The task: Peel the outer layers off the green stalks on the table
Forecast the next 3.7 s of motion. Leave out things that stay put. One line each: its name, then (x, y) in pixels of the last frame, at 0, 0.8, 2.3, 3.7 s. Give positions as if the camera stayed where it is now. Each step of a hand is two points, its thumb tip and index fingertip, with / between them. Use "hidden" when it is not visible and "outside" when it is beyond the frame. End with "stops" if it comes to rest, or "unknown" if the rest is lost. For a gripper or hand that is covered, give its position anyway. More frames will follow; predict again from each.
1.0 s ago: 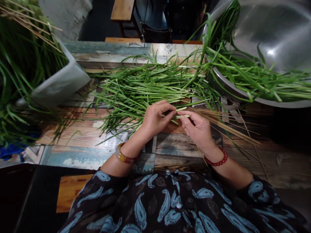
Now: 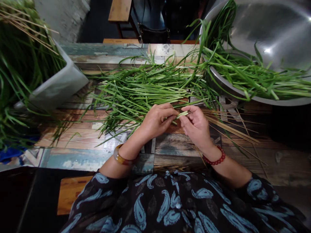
bunch of green chive stalks: (179, 115) (170, 112) (163, 132) (162, 132)
thin bamboo skewer: (182, 121) (177, 119) (177, 130) (172, 127)
left hand: (176, 116)/(179, 118) (175, 115)/(174, 121) (120, 117)/(123, 116) (164, 116)/(166, 116)
right hand: (180, 116)/(182, 111) (177, 121)/(175, 118) (176, 130)/(172, 125) (171, 131)/(170, 131)

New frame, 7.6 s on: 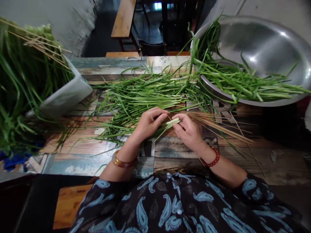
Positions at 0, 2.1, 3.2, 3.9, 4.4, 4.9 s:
bunch of green chive stalks: hidden hidden hidden (170, 123) (167, 117) (167, 125)
left hand: (169, 116)/(170, 118) (169, 116)/(171, 116) (168, 117)/(170, 120) (175, 125)/(176, 126) (171, 117)/(167, 126) (165, 111)/(168, 112)

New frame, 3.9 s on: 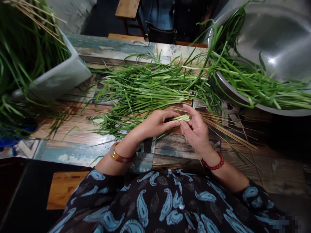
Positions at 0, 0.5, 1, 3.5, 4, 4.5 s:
bunch of green chive stalks: (176, 120) (173, 113) (171, 122) (170, 128) stops
left hand: (181, 123)/(181, 124) (177, 113)/(172, 123) (171, 107)/(173, 108) (177, 112)/(178, 114) stops

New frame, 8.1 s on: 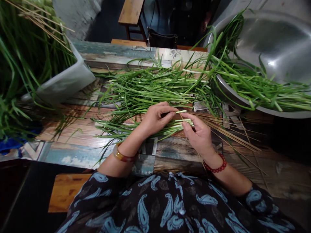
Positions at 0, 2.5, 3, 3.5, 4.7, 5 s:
single green chive stalk: hidden hidden hidden (172, 106) (180, 112) (180, 112)
left hand: (175, 113)/(179, 114) (175, 114)/(177, 116) (174, 110)/(174, 108) (165, 111)/(169, 109) (179, 115)/(180, 116) (180, 116)/(180, 116)
right hand: (183, 124)/(180, 115) (182, 123)/(181, 119) (179, 126)/(177, 123) (183, 124)/(182, 119) (183, 125)/(179, 117) (184, 125)/(179, 116)

